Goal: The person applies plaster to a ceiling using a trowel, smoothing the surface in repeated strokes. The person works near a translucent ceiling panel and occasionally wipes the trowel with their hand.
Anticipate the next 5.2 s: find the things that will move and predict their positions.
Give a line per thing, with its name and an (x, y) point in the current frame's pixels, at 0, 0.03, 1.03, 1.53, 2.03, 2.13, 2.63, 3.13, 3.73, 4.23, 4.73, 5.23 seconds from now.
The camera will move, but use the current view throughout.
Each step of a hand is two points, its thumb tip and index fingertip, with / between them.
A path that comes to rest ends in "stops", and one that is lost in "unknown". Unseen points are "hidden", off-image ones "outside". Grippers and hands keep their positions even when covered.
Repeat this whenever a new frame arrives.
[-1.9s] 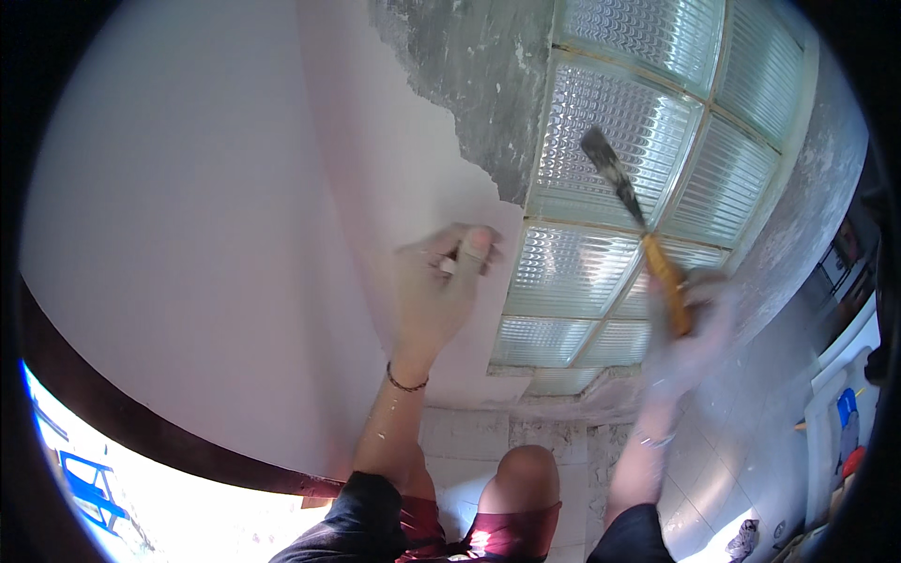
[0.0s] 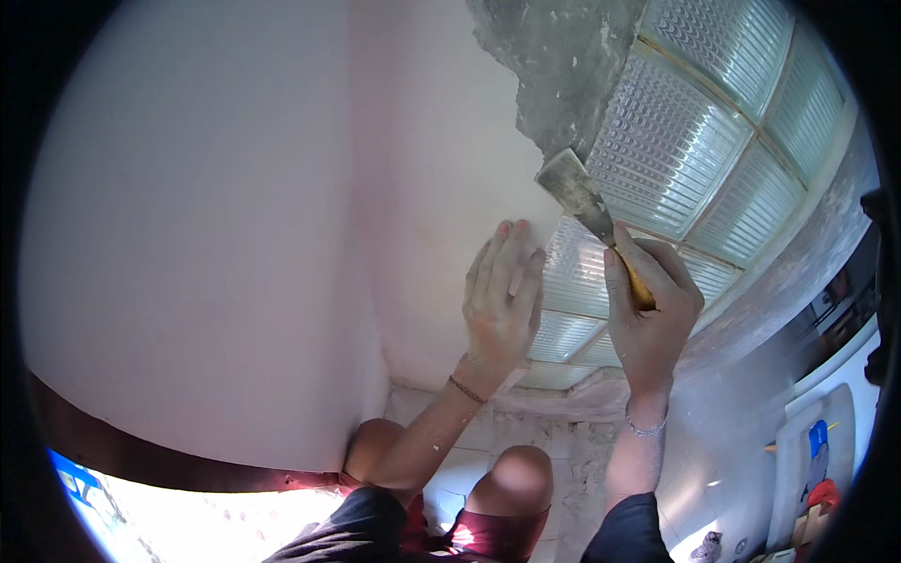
metal putty knife with yellow handle: (602, 231) (602, 232) (572, 245) (571, 236) (566, 239) (564, 213) (579, 251) (575, 257) (568, 236) (571, 237) (576, 237) (565, 213)
left hand: (536, 273)/(543, 253) (535, 273)/(542, 253) (554, 250)/(566, 294) (553, 231)/(564, 280) (551, 224)/(565, 273) (545, 215)/(564, 262) (565, 239)/(581, 288) (561, 242)/(576, 286) (557, 230)/(571, 274) (553, 220)/(570, 262) (559, 213)/(575, 255) (547, 204)/(570, 246)
right hand: (613, 261)/(618, 229) (612, 263)/(618, 230) (561, 278)/(563, 254) (562, 269)/(563, 245) (556, 257)/(559, 233) (561, 253)/(560, 227) (575, 269)/(576, 246) (570, 271)/(568, 250) (561, 266)/(564, 245) (561, 259)/(560, 242) (562, 251)/(562, 234) (554, 251)/(557, 235)

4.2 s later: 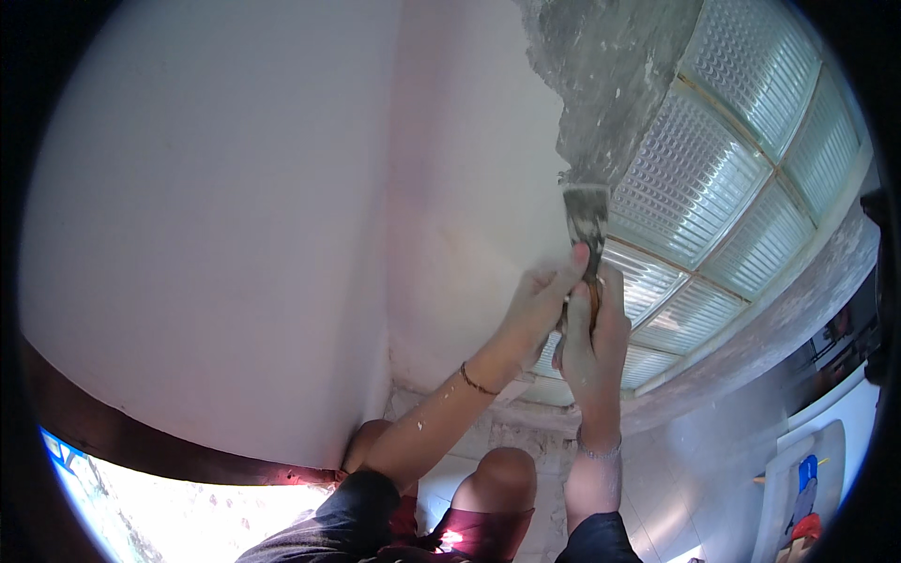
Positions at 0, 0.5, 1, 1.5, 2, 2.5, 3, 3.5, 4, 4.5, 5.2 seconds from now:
metal putty knife with yellow handle: (591, 259) (596, 259) (588, 235) (586, 235) (582, 249) (583, 223) (586, 205) (589, 183) (595, 211) (595, 183) (565, 217)
left hand: (575, 241)/(588, 283) (582, 234)/(593, 276) (572, 226)/(589, 268) (571, 231)/(586, 276) (567, 218)/(582, 261) (563, 190)/(575, 252) (573, 189)/(589, 235) (572, 167)/(594, 222) (576, 166)/(599, 220) (578, 154)/(599, 210) (560, 180)/(575, 241)
right hand: (580, 280)/(580, 262) (582, 272)/(583, 256) (575, 272)/(578, 256) (570, 274)/(576, 254) (568, 264)/(576, 241) (567, 248)/(572, 231) (578, 239)/(574, 227) (583, 223)/(582, 212) (583, 223)/(584, 208) (588, 211)/(585, 198) (565, 246)/(581, 196)

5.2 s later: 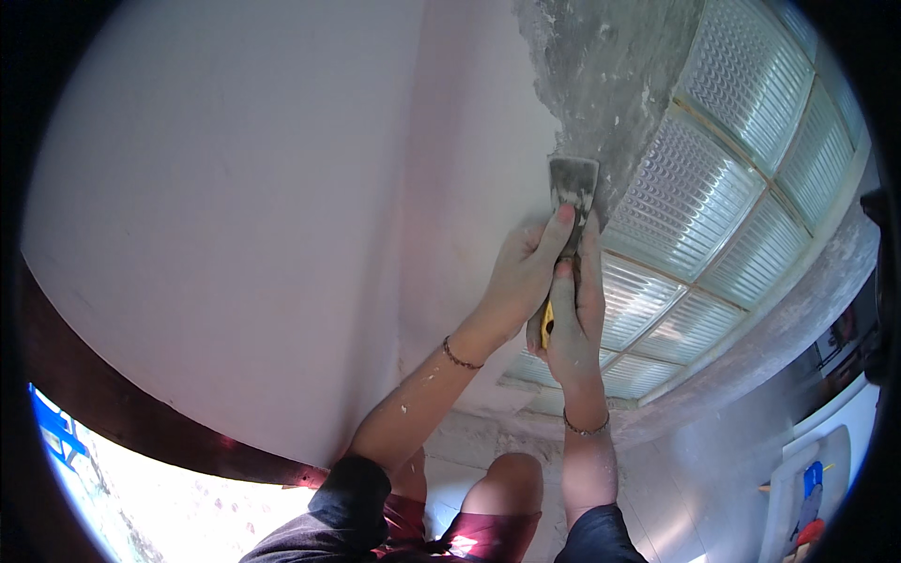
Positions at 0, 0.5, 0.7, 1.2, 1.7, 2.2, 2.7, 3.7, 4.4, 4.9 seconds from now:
metal putty knife with yellow handle: (570, 236) (569, 238) (572, 231) (576, 216) (579, 200) (574, 243) (576, 238) (577, 189) (581, 240) (581, 216)
left hand: (565, 202)/(579, 258) (567, 191)/(572, 255) (568, 187)/(575, 251) (573, 184)/(583, 247) (576, 165)/(589, 230) (570, 199)/(585, 256) (570, 187)/(587, 246) (570, 156)/(592, 206) (574, 187)/(594, 228) (569, 176)/(594, 215)
right hand: (570, 263)/(584, 216) (568, 254)/(589, 201) (566, 251)/(586, 197) (571, 245)/(593, 190) (573, 235)/(590, 177) (573, 255)/(589, 198) (573, 254)/(587, 198) (574, 228)/(589, 167) (580, 259)/(592, 197) (575, 244)/(593, 182)

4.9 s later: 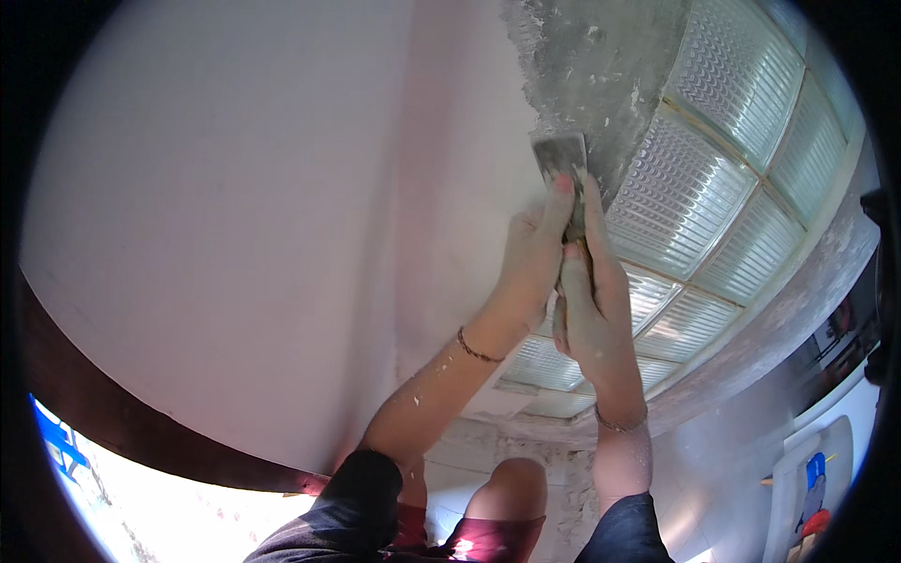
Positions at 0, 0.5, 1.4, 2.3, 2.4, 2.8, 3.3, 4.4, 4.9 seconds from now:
metal putty knife with yellow handle: (573, 218) (569, 193) (567, 185) (594, 242) (605, 263) (593, 265) (589, 265) (581, 242) (583, 242)
left hand: (560, 179)/(586, 216) (561, 161)/(585, 206) (551, 145)/(579, 197) (577, 206)/(612, 251) (584, 223)/(614, 270) (578, 228)/(605, 278) (572, 221)/(599, 270) (564, 196)/(595, 239) (558, 185)/(589, 229)
right hand: (568, 246)/(584, 183) (572, 235)/(578, 172) (569, 227)/(576, 160) (604, 277)/(601, 217) (608, 288)/(606, 229) (599, 296)/(600, 239) (593, 287)/(598, 230) (584, 266)/(588, 209) (581, 255)/(583, 196)

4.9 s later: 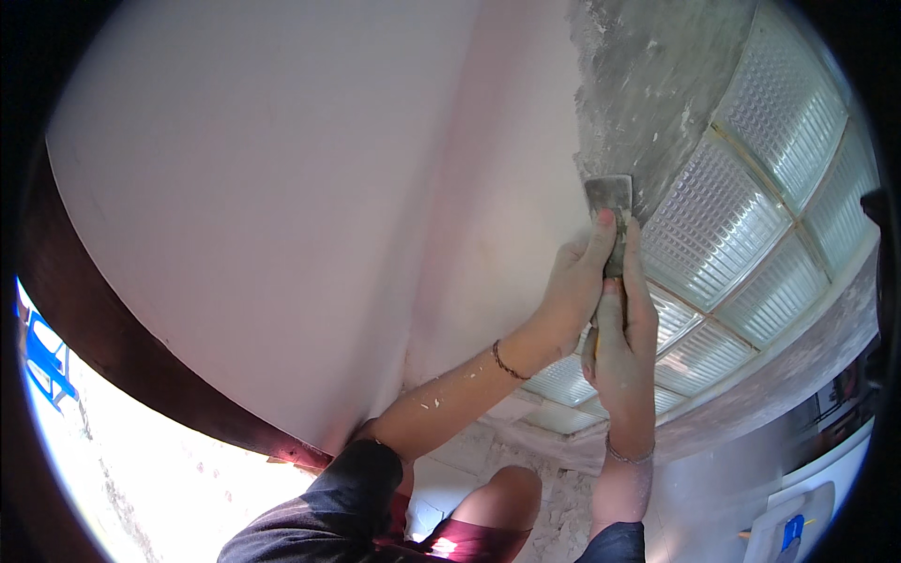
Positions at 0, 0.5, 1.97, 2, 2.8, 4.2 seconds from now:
metal putty knife with yellow handle: (615, 253) (617, 243) (595, 184) (596, 188) (597, 176) (597, 145)
left hand: (599, 192)/(623, 242) (599, 184)/(629, 231) (578, 134)/(612, 186) (579, 138)/(612, 189) (580, 126)/(608, 176) (582, 92)/(609, 138)
right hand: (612, 266)/(621, 208) (612, 264)/(621, 205) (601, 224)/(607, 171) (602, 225)/(607, 172) (602, 210)/(607, 155) (597, 168)/(605, 115)

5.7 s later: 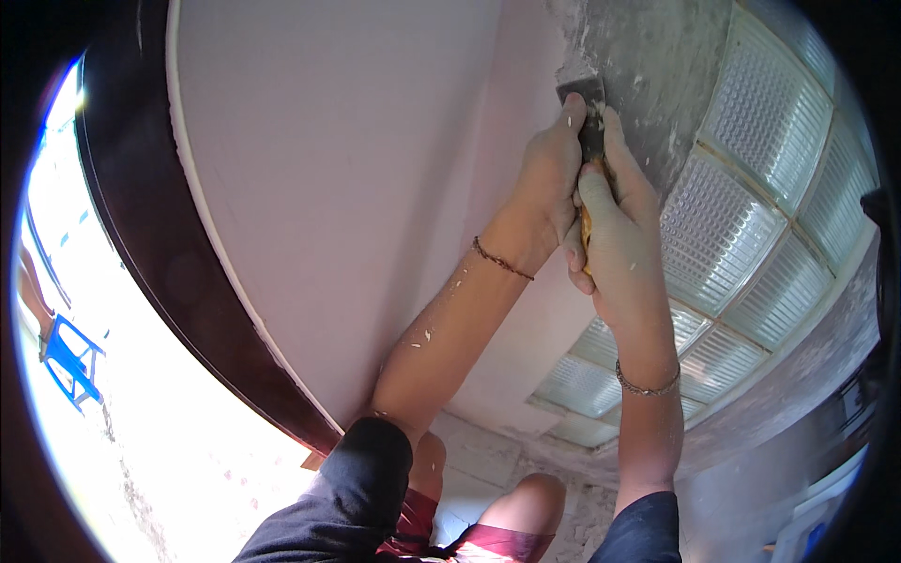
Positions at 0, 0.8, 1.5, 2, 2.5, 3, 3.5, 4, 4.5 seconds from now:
metal putty knife with yellow handle: (591, 149) (586, 119) (589, 123) (590, 106) (594, 96) (576, 63) (641, 230) (763, 307) (766, 289)
left hand: (567, 86)/(596, 114) (560, 59)/(592, 91) (557, 61)/(594, 96) (563, 46)/(598, 76) (564, 36)/(601, 67) (546, 15)/(591, 52) (589, 187)/(580, 201) (609, 274)/(606, 224) (602, 256)/(596, 204)
right hand: (588, 153)/(595, 105) (581, 130)/(589, 87) (584, 136)/(592, 91) (587, 120)/(584, 76) (590, 103)/(581, 64) (574, 80)/(572, 38) (628, 240)/(639, 197) (729, 305)/(772, 289) (734, 307)/(772, 286)

